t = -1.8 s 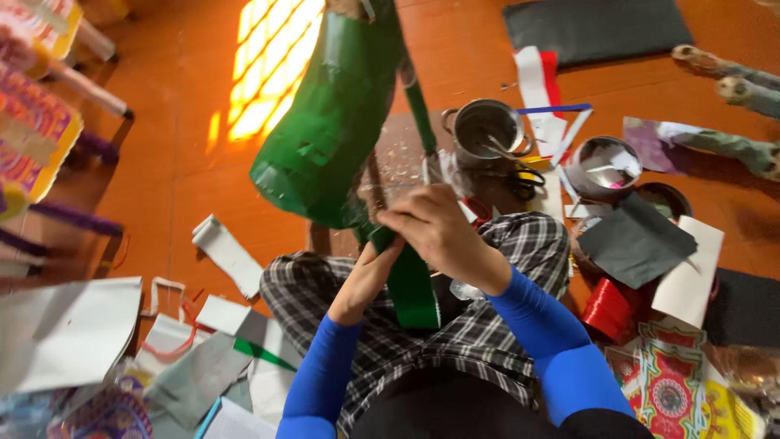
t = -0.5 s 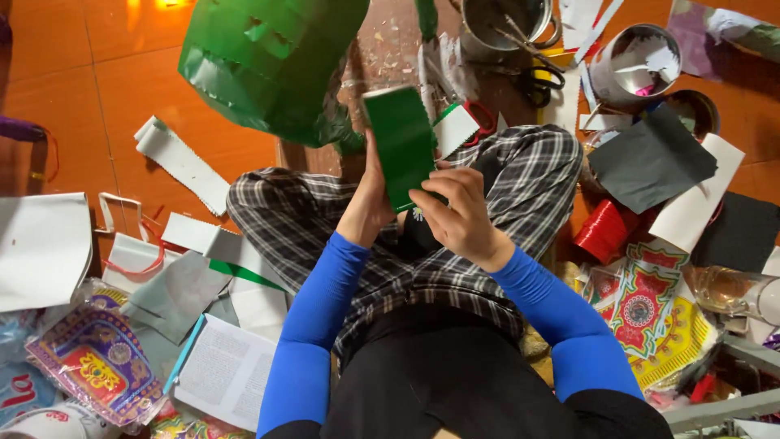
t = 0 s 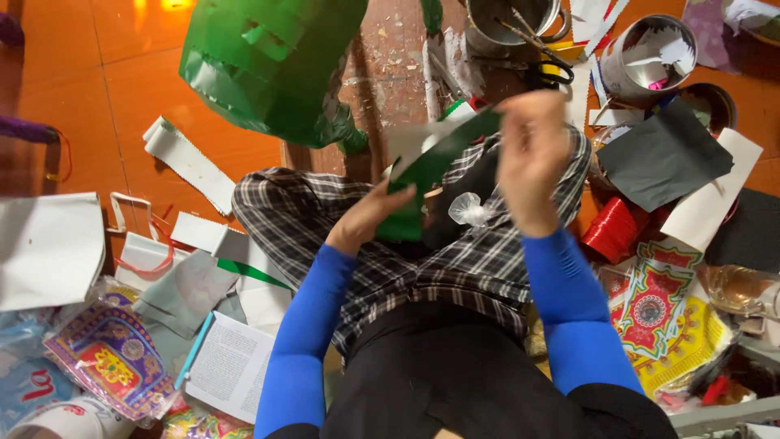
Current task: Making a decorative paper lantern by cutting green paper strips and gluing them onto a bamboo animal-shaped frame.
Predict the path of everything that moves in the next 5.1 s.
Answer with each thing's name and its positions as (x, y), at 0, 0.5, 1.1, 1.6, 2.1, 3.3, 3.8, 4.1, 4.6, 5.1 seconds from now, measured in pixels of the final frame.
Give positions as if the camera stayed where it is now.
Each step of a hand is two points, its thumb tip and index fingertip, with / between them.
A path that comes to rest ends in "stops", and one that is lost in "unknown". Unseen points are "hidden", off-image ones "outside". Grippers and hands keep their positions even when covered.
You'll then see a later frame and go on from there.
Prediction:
stack of green paper strips with white backs: (412, 180) (422, 180) (416, 188) (401, 232) (418, 200) (361, 207) (359, 202) (381, 184) (397, 169) (404, 184)
red-handled scissors: (469, 98) (469, 98) (469, 98) (469, 98) (469, 98) (469, 98) (504, 70) (525, 86) outside hidden
left hand: (409, 188)/(408, 164) (404, 206)/(432, 221) (382, 211)/(380, 198) (393, 154)/(429, 155) (411, 161)/(437, 136) (354, 182)/(362, 180) (356, 172)/(369, 173) (377, 152)/(394, 153) (394, 140)/(404, 145) (401, 144)/(428, 141)
right hand: (511, 108)/(506, 111) (474, 90)/(471, 92) (556, 151)/(551, 151) (405, 326)/(397, 319) (432, 222)/(419, 210) (484, 93)/(492, 88) (473, 104)/(475, 98) (488, 97)/(492, 88) (549, 154)/(576, 99) (547, 279)/(481, 236)

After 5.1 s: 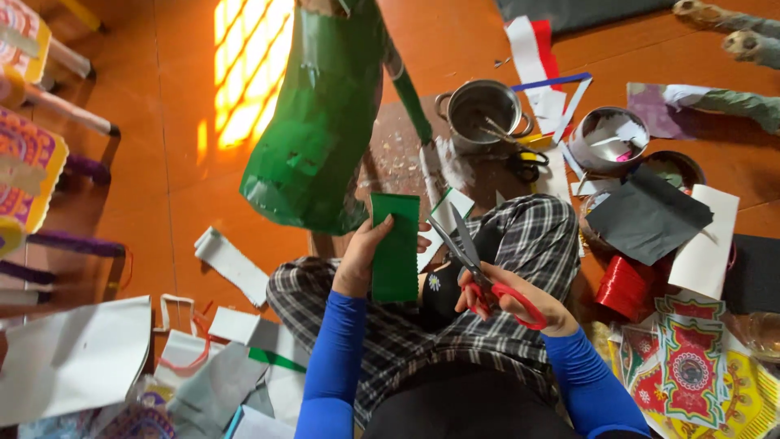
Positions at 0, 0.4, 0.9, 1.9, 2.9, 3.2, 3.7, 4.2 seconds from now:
stack of green paper strips with white backs: (395, 248) (391, 254) (399, 262) (396, 255) (401, 296) (381, 296) (378, 275) (415, 272)
red-handled scissors: (478, 273) (480, 275) (472, 271) (399, 302) (450, 302) (471, 259) (476, 231) (481, 199)
left hand: (389, 215)/(411, 214) (385, 222)/(411, 216) (413, 252)/(427, 257) (397, 252)/(410, 242) (404, 291)/(409, 307) (383, 283)/(396, 288) (370, 257)/(393, 264) (393, 253)/(431, 260)
right hand: (510, 303)/(461, 284) (513, 304)/(462, 284) (465, 285)/(459, 287) (421, 316)/(404, 294) (472, 293)/(438, 322) (460, 241)/(453, 255) (483, 182)/(484, 174) (427, 268)/(429, 219)

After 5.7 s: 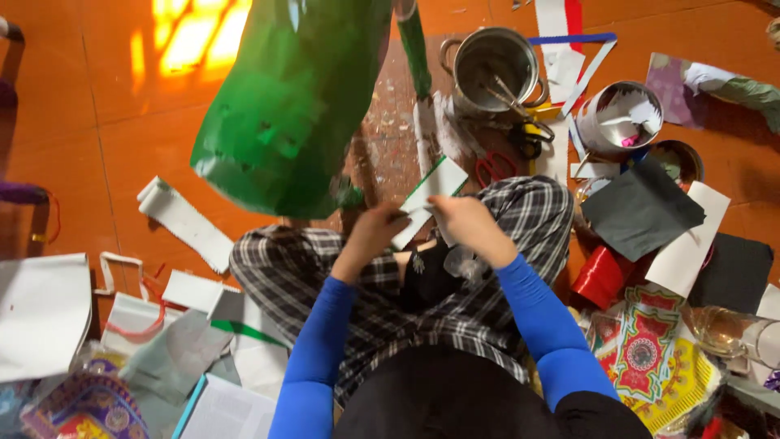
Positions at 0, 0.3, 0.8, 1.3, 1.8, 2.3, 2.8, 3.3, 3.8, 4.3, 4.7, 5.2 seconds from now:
stack of green paper strips with white backs: (412, 217) (417, 163) (413, 174) (395, 182) stops
thin wooden glue stick: (508, 94) (508, 94) (508, 94) (557, 105) (486, 143) (447, 161) (393, 170) (403, 155) (391, 209) (401, 180) (398, 178) (510, 99)
left hand: (408, 226)/(404, 213) (424, 198)/(405, 160) (398, 198)/(393, 179) (395, 193)/(391, 180) (396, 194)/(390, 184) (401, 202)/(399, 199) (406, 205)/(405, 203) (401, 202)/(406, 197) (392, 190)/(393, 179) (417, 236)/(404, 217) (397, 216)/(403, 213) (396, 198)/(408, 192)
right hand: (438, 212)/(426, 196) (426, 182)/(426, 176) (458, 155)/(459, 133) (558, 135)/(556, 133) (492, 157)/(481, 156) (477, 185)/(466, 178) (432, 190)/(417, 171) (446, 193)/(426, 171) (448, 247)/(429, 223) (458, 220)/(438, 196) (430, 204)/(414, 183) (526, 134)/(520, 118)

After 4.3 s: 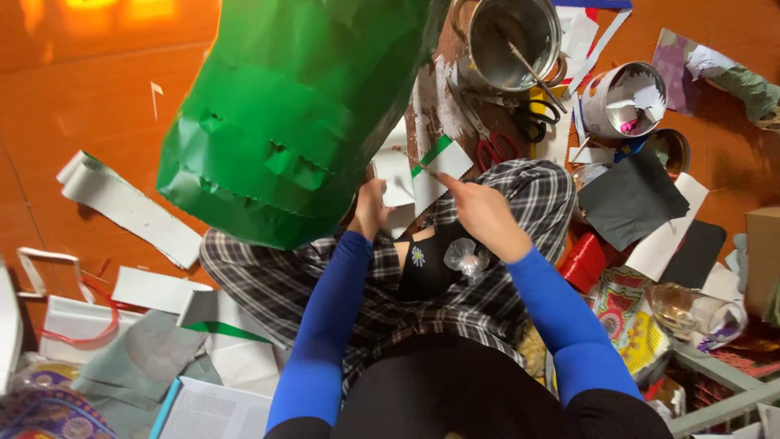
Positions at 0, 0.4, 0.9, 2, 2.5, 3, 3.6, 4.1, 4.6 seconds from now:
thin wooden glue stick: (418, 165) (402, 155) (528, 66) (522, 69) stops
single green paper strip: hidden hidden hidden (454, 187) (418, 111) outside outside outside outside
left hand: (402, 205)/(389, 185) (383, 184)/(389, 181) (387, 169)/(401, 162) (439, 187)/(433, 168) (336, 112)/(337, 89) outside outside outside outside
right hand: (462, 198)/(441, 172) (427, 178)/(410, 154) (535, 104)/(530, 86) (472, 195)/(476, 187) (491, 88)/(485, 80) outside outside outside outside

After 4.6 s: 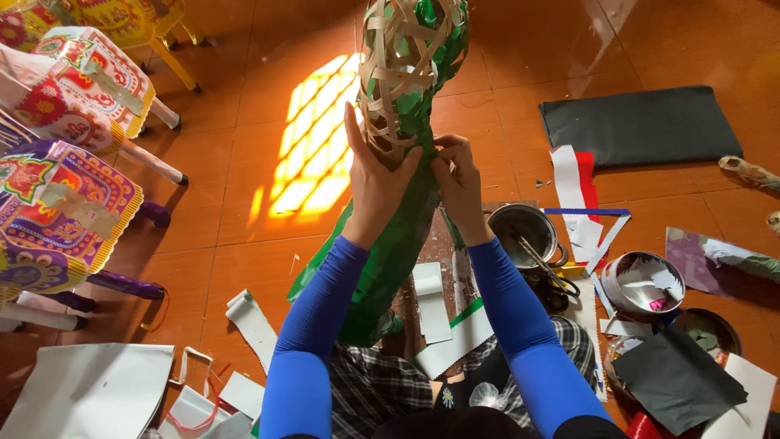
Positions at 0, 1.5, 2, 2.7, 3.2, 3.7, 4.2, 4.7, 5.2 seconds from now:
thin wooden glue stick: (531, 250) (531, 250) (531, 250) (528, 254) (513, 251) (509, 238) (497, 255) (479, 282) (456, 316)
single green paper strip: (414, 171) (374, 172) (379, 167) (387, 159) stops
left hand: (416, 150)/(343, 105) (358, 150)/(349, 131) (433, 354)/(425, 342) (429, 331)/(419, 325) (431, 315)/(421, 307) (429, 310)/(429, 308) (432, 297)/(428, 298) (436, 305)/(419, 300) (455, 343)/(447, 327)
right hand: (435, 159)/(437, 160) (457, 220)/(459, 203) (502, 325)/(504, 323) (543, 265)/(534, 251) (519, 275)/(519, 262) (513, 254)/(510, 251) (519, 247)/(516, 243) (521, 284)/(514, 286) (492, 330)/(481, 322)

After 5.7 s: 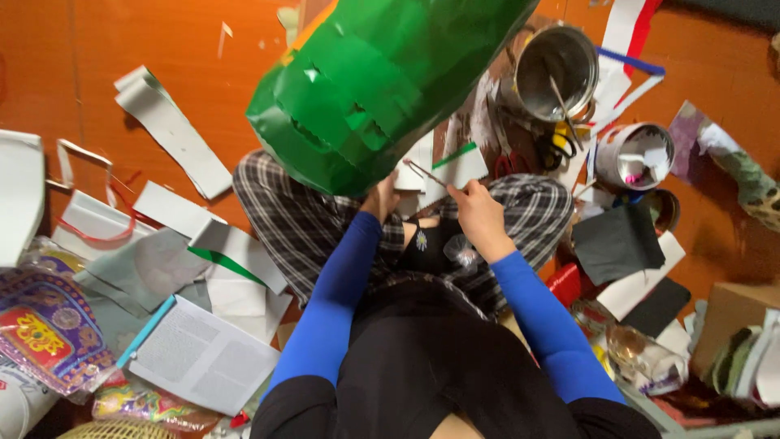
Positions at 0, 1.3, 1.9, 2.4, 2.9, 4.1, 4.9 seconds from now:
thin wooden glue stick: (429, 176) (440, 144) (545, 90) (571, 94) hidden hidden hidden
single green paper strip: hidden hidden hidden (440, 141) (476, 77) outside outside
left hand: (399, 169)/(400, 161) (397, 173)/(408, 166) (398, 165)/(412, 160) (405, 132)/(407, 117) (439, 77)/(444, 60) outside outside
right hand: (462, 199)/(450, 186) (462, 177)/(451, 153) (552, 134)/(559, 115) (466, 166)/(471, 165) (488, 91)/(498, 71) outside outside

